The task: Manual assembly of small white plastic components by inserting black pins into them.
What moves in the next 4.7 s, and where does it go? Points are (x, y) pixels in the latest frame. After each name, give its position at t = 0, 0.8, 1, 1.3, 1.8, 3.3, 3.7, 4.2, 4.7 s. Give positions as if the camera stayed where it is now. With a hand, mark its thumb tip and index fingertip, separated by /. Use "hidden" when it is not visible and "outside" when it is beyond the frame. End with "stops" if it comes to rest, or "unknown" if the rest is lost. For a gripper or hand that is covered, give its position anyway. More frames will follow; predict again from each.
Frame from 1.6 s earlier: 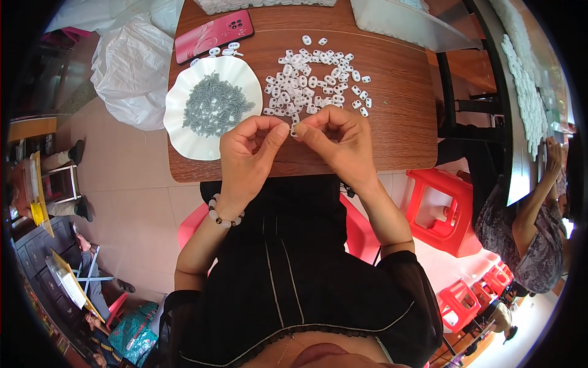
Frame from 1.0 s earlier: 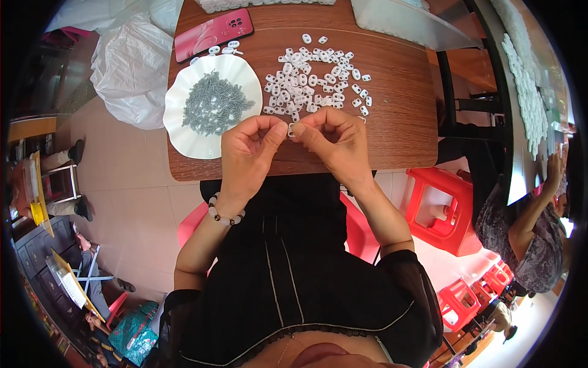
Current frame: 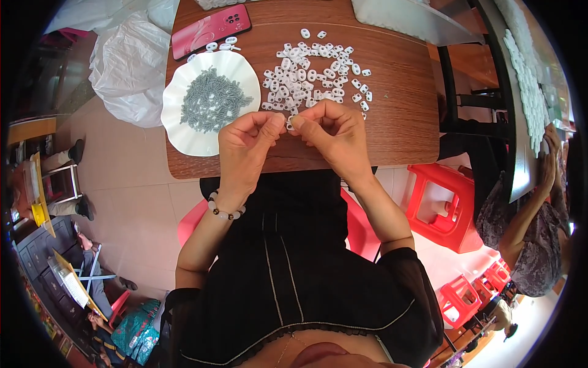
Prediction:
white plastic two-hole insert: (291, 123) (289, 126) (289, 126) (289, 123) (300, 122) (357, 106) (323, 122) (320, 130) (318, 130)
white oval cord lock shell: hidden hidden hidden hidden hidden (317, 77) (301, 113) (302, 118) (303, 123)
small metal spring: (287, 122) (286, 125) (286, 124) (285, 123) (295, 121) (353, 101) (318, 120) (314, 129) (313, 129)
right hand: (297, 121)/(298, 124) (295, 124)/(295, 126) (295, 124)/(295, 126) (296, 122)/(295, 122) (307, 120)/(305, 122) (367, 103)/(361, 106) (334, 117)/(329, 120) (327, 126)/(326, 128) (324, 126)/(324, 128)

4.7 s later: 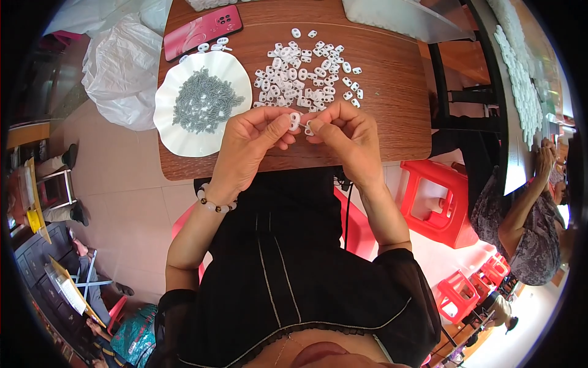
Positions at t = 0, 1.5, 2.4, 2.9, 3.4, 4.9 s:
white plastic two-hole insert: (310, 128) (307, 147) (307, 140) (308, 143) (307, 138) (306, 138)
white oval cord lock shell: (294, 121) (297, 143) (299, 137) (299, 139) (297, 136) (299, 131)
left hand: (286, 119)/(295, 115) (287, 140)/(295, 141) (292, 138)/(296, 138) (293, 138)/(297, 140) (292, 139)/(298, 128) (290, 137)/(291, 125)
right hand: (315, 123)/(316, 126) (313, 144)/(286, 120) (311, 142)/(308, 140) (313, 142)/(316, 148) (312, 138)/(313, 143) (310, 138)/(313, 143)

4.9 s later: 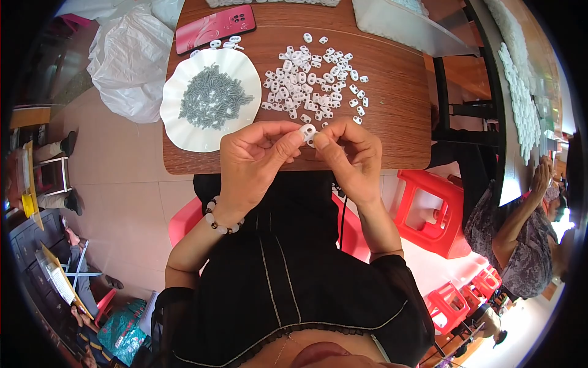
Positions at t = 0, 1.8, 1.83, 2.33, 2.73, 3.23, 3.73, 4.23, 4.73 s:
white plastic two-hole insert: (313, 141) (320, 144) (320, 144) (326, 145) (328, 144) (328, 144) (328, 145) (328, 146) (334, 148)
white oval cord lock shell: (308, 132) (314, 137) (314, 137) (319, 137) (322, 137) (322, 137) (321, 139) (322, 140) (329, 143)
left hand: (299, 137)/(300, 127) (302, 138)/(309, 131) (302, 138)/(309, 131) (307, 139)/(314, 137) (313, 140)/(318, 138) (311, 140)/(319, 139) (311, 143)/(320, 140) (310, 143)/(321, 139) (311, 141)/(327, 145)
right hand: (317, 141)/(320, 146) (323, 146)/(307, 109) (322, 148)/(305, 111) (331, 148)/(304, 120) (336, 148)/(307, 121) (334, 147)/(308, 121) (333, 150)/(304, 127) (336, 150)/(306, 132) (348, 153)/(311, 137)

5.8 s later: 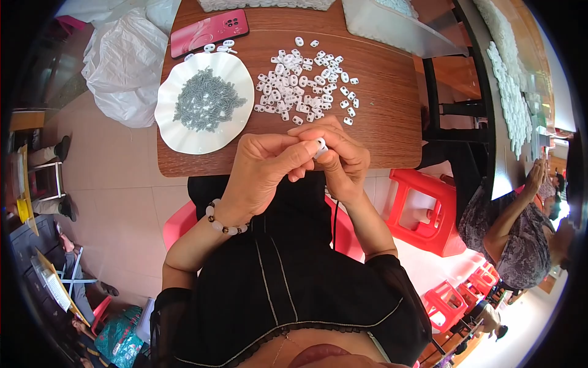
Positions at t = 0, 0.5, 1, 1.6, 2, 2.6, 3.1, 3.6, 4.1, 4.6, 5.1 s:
white plastic two-hole insert: (322, 149) (320, 145) (318, 129) (312, 125) (310, 122) (313, 124) (314, 127) (314, 127) (312, 127) stops
white oval cord lock shell: (319, 145) (318, 142) (315, 126) (311, 123) (308, 121) (311, 122) (313, 126) (312, 125) (310, 125) stops
left hand: (310, 143)/(315, 153) (308, 143)/(317, 151) (304, 126)/(315, 127) (302, 124)/(310, 125) (300, 121)/(308, 123) (303, 123)/(310, 125) (307, 127)/(310, 130) (306, 126)/(310, 128) (301, 126)/(309, 126) stops
right hand: (320, 153)/(303, 134) (321, 148)/(301, 134) (329, 132)/(301, 110) (318, 126)/(296, 109) (315, 125)/(296, 108) (312, 130)/(295, 110) (313, 136)/(294, 118) (314, 137)/(295, 115) (316, 137)/(294, 113) (308, 139)/(295, 110) (307, 135)/(293, 109)

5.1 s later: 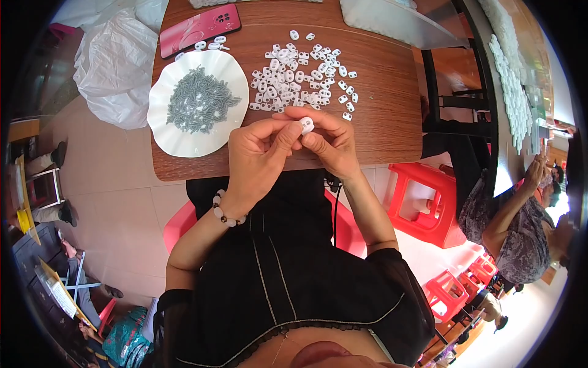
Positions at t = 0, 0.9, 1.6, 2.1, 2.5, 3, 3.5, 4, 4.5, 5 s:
white plastic two-hole insert: (307, 126) (378, 48) (371, 46) (362, 45) (378, 33) hidden hidden hidden hidden hidden
white oval cord lock shell: (306, 124) (379, 45) (370, 44) (362, 43) (379, 31) hidden hidden hidden hidden hidden
left hand: (299, 127)/(303, 126) (285, 129)/(280, 142) (288, 131)/(283, 141) stops
right hand: (306, 137)/(290, 110) (381, 51)/(369, 32) (368, 54)/(367, 31) (359, 53)/(359, 31) (374, 36)/(376, 18) outside (352, 72)/(353, 61) (364, 72)/(363, 64) (360, 77)/(364, 74) (367, 79)/(369, 78)

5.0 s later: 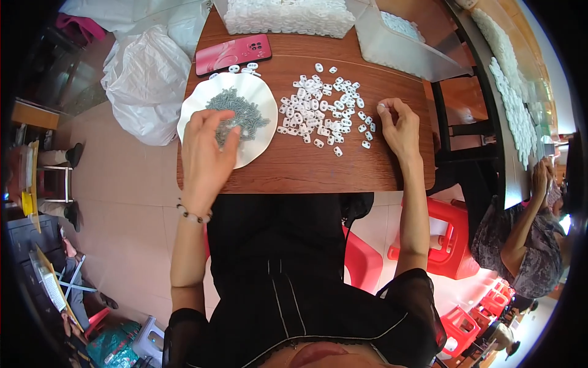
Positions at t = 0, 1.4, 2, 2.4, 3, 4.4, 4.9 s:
white plastic two-hole insert: hidden (302, 153) (306, 157) (305, 158) (304, 164) stops
small metal spring: hidden (292, 148) (300, 155) (299, 156) (299, 163) (298, 168) (299, 168)
left hand: (235, 129)/(230, 117) (281, 145)/(290, 145) (290, 150)/(297, 150) (291, 153)/(297, 152) (293, 158)/(296, 158) (292, 164)/(295, 163) (293, 164)/(297, 164)
right hand: (382, 108)/(383, 107) (307, 154)/(303, 152) (313, 159)/(311, 164) (311, 160)/(309, 165) (309, 164)/(309, 169) (307, 169)/(307, 175) (308, 169)/(307, 174)

